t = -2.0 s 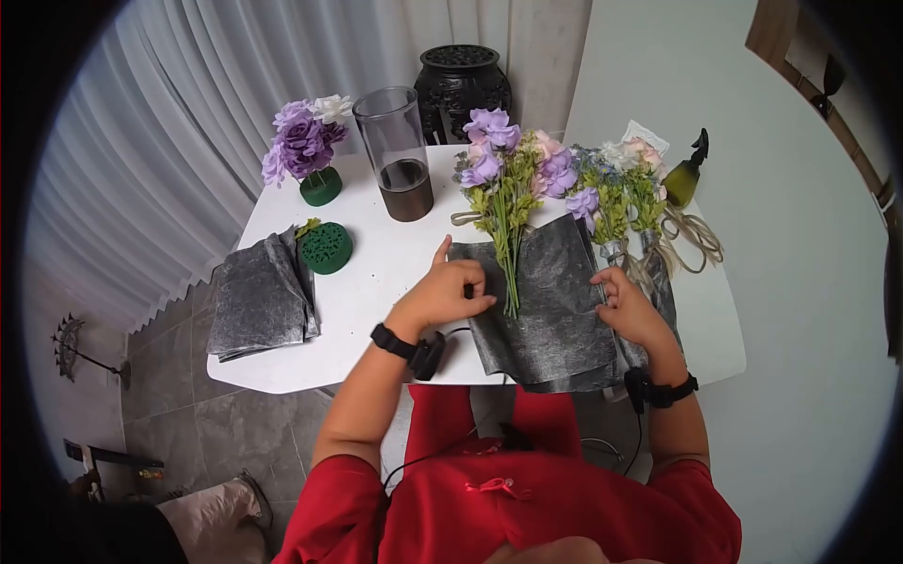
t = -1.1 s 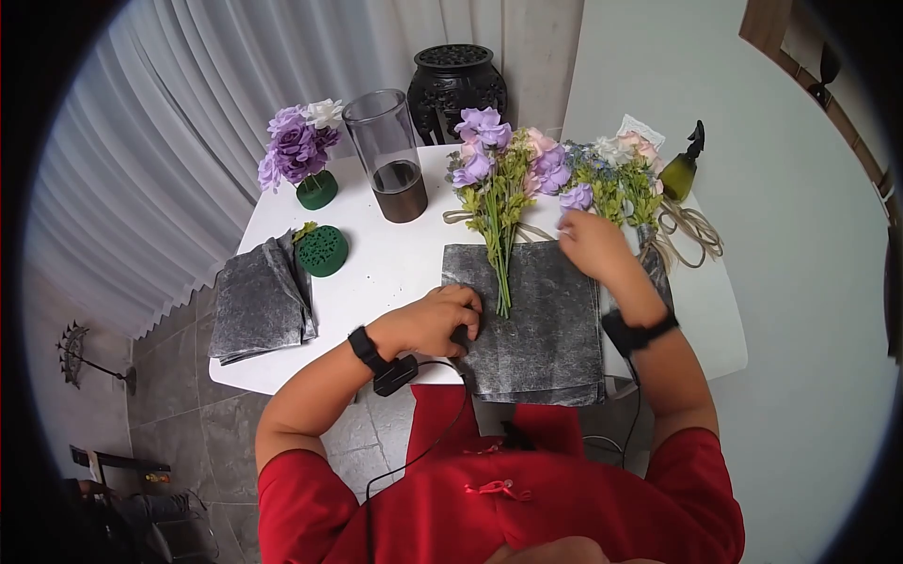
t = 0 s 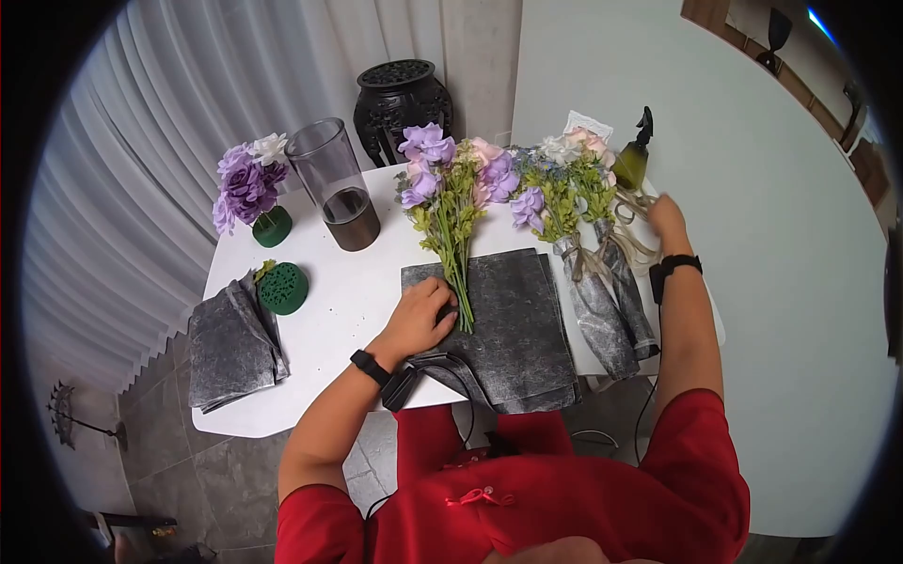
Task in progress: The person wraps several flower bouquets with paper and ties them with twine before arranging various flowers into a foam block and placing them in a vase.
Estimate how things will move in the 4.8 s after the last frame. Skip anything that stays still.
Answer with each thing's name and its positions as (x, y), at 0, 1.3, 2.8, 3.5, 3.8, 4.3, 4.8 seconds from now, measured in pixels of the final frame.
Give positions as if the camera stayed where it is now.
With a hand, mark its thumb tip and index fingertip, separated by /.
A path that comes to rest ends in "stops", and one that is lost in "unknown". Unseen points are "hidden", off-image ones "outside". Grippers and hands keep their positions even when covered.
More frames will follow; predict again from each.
purple and pink rose bouquet with white daisies: (449, 204) (446, 205) (331, 172) (270, 257) (296, 272) (315, 276) hidden
piece of jute twine: (639, 209) (647, 239) stops
round green foam block with holes: (282, 288) (282, 288) (304, 323) (291, 338) (305, 335) stops
left hand: (452, 316)/(451, 304) (433, 387)/(441, 345) (319, 341)/(311, 300) (353, 307)/(346, 289) (336, 333)/(322, 321) (318, 343)/(315, 320) unknown
right hand: (654, 204)/(657, 203) (463, 275)/(470, 275) (393, 288)/(383, 283) (376, 348)/(374, 319) (393, 333)/(390, 308) (361, 340)/(363, 340) (439, 348)/(436, 331)

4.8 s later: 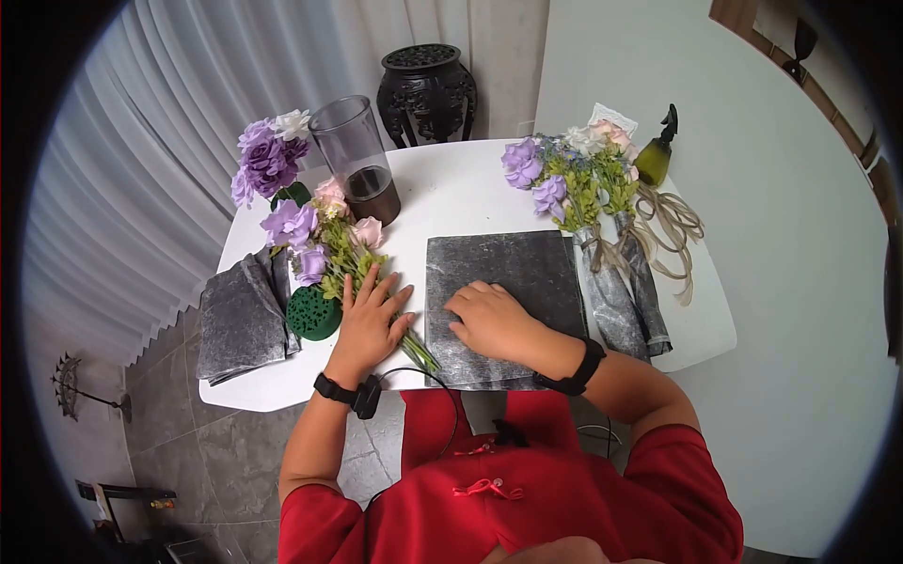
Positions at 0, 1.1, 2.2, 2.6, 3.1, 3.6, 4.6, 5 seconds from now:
purple rose bouquet with blue daisies: (562, 190) (562, 187) (515, 172) (510, 192) (502, 197) stops
grey wrapping paper sheet: (610, 293) (616, 299) (561, 312) (551, 319) stops
piece of jute twine: (602, 248) (600, 239) (549, 238) (538, 250) (530, 262) (541, 263) (539, 263) (533, 258)
right hand: (455, 329)/(452, 312) (595, 262)/(610, 245) (542, 264)/(546, 246) (530, 274)/(538, 256) (529, 287)/(543, 259) (552, 260)/(554, 262) (548, 258)/(545, 258) (537, 260)/(543, 254)

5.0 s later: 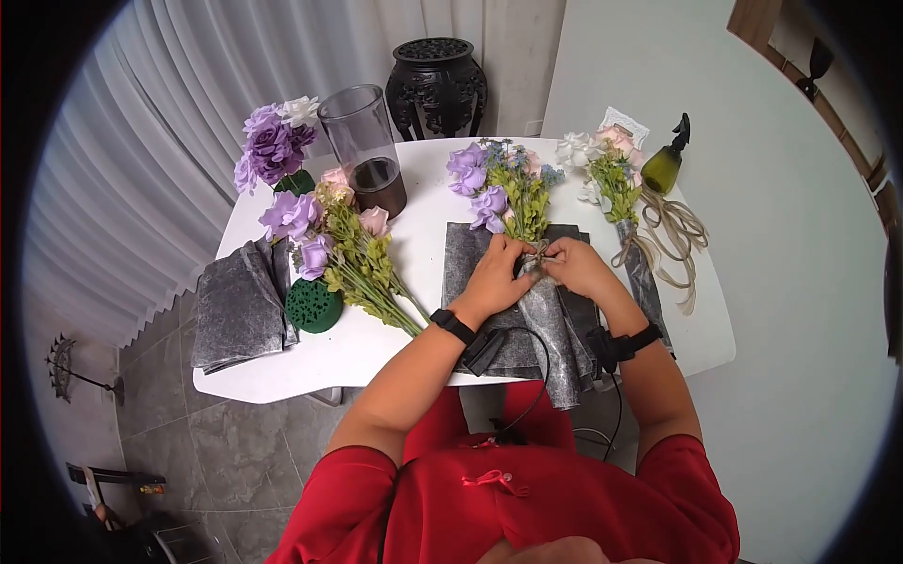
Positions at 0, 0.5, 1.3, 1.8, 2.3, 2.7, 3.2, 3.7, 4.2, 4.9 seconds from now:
grey wrapping paper sheet: (552, 329) (552, 328) (555, 337) (553, 332) (551, 327) (551, 327) (551, 327) (551, 327) (548, 324) (564, 314)
piece of jute twine: (539, 259) (540, 260) (543, 264) (544, 266) (546, 257) (538, 254) (541, 260) (487, 227) (488, 229) (498, 231)
left hand: (535, 275)/(530, 248) (532, 276)/(531, 248) (534, 279)/(529, 253) (536, 277)/(533, 254) (536, 276)/(536, 256) (530, 269)/(528, 255) (523, 277)/(515, 269) (498, 230)/(506, 250) (501, 237)/(499, 244) (507, 241)/(503, 247)
right hand: (543, 262)/(549, 256) (551, 262)/(554, 256) (552, 270)/(553, 265) (562, 273)/(567, 274) (565, 225)/(556, 238) (550, 275)/(551, 265) (538, 274)/(542, 261) (552, 260)/(555, 265) (533, 281)/(540, 245) (579, 268)/(583, 248)

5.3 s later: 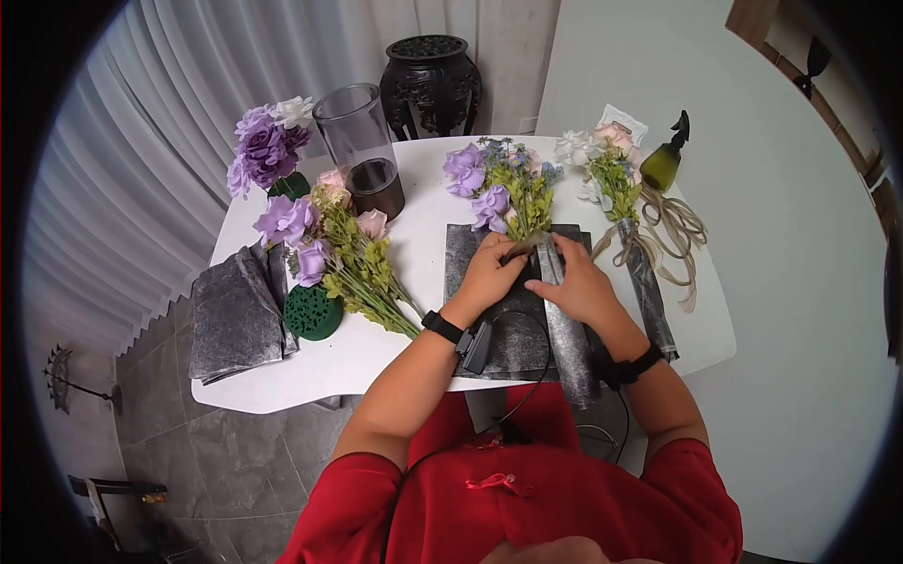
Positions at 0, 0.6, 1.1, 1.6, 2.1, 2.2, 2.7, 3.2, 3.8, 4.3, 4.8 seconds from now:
purple and pink rose bouquet with white daisies: (346, 248) (346, 248) (346, 248) (346, 248) (328, 248) (311, 239) (334, 172) (416, 190) (360, 156) outside outside
grey wrapping paper sheet: (567, 321) (578, 316) (579, 319) (554, 297) stops
piece of jute twine: (519, 247) (502, 232) (496, 235) (471, 262) stops
left hand: (520, 256)/(522, 248) (505, 248)/(511, 234) (514, 240)/(489, 207) (379, 313)/(367, 292) (356, 303)/(359, 297) (352, 302)/(352, 294) (361, 292)/(340, 270) (388, 319)/(375, 280) (372, 264)/(350, 222) (352, 142)/(313, 83) (371, 107)/(323, 75)
right hand: (535, 280)/(561, 233) (597, 245)/(589, 215) (537, 287)/(535, 277) (392, 297)/(415, 276) (368, 313)/(377, 297) (364, 313)/(370, 292) (368, 304)/(357, 287) (378, 303)/(364, 274) (361, 299)/(345, 249) outside/(368, 3) outside/(306, 2)

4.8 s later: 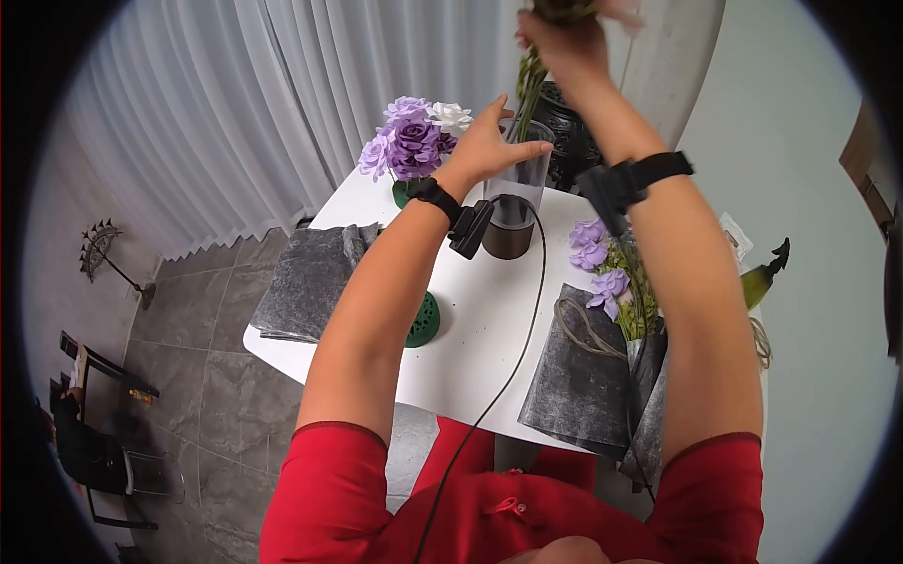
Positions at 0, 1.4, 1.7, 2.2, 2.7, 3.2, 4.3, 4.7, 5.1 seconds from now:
purple and pink rose bouquet with white daisies: (553, 21) (510, 94) (517, 100) (528, 105) stops
purple rose bouquet with blue daisies: (610, 275) (610, 275) (610, 275) (610, 275) (610, 275) (610, 275) (610, 275) (639, 286) (694, 233)
grey wrapping paper sheet: (645, 402) (645, 402) (645, 402) (645, 402) (684, 423) (683, 412) (670, 431) (667, 426) (643, 421)
left hand: (546, 151)/(502, 97) (513, 138)/(512, 126) (513, 145)/(512, 134) (547, 257)/(539, 236) (628, 358)/(642, 353) (621, 380)/(647, 368) (624, 382)/(628, 375) (619, 386)/(615, 382) (634, 340)/(646, 314)
right hand: (521, 17)/(523, 22) (510, 124)/(527, 113) (499, 132)/(528, 122) (613, 230)/(622, 206) (652, 392)/(655, 371) (698, 408)/(712, 402) (647, 386)/(657, 376) (650, 371)/(655, 367) (664, 345)/(654, 343)

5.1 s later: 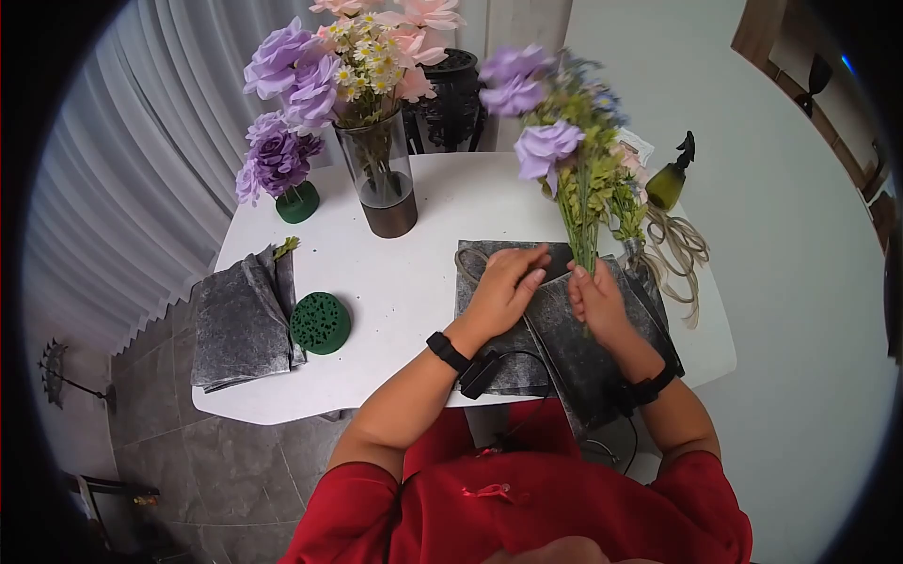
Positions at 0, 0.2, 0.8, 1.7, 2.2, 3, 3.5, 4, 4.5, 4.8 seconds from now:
purple and pink rose bouquet with white daisies: (361, 82) (361, 82) (361, 82) (361, 82) (361, 82) (326, 57) (311, 63) (298, 71) (320, 76) (306, 67)
purple rose bouquet with blue daisies: (569, 148) (536, 130) (516, 154) (600, 174) (643, 120) outside (415, 3) (400, 45) (391, 69) (386, 69)
left hand: (539, 274)/(543, 244) (531, 269)/(536, 231) (531, 277)/(538, 259) (543, 291)/(545, 256) (463, 135)/(479, 121) (377, 92)/(375, 95) (367, 101)/(359, 104) (356, 115)/(351, 116) (339, 45)/(334, 21) (305, 37)/(287, 7)
right hand: (575, 269)/(566, 270) (540, 274)/(535, 270) (524, 291)/(517, 273) (537, 267)/(540, 225) (570, 171)/(565, 180) outside (394, 0)/(390, 11) (366, 76)/(372, 67) (355, 114)/(366, 83) (364, 118)/(372, 90)

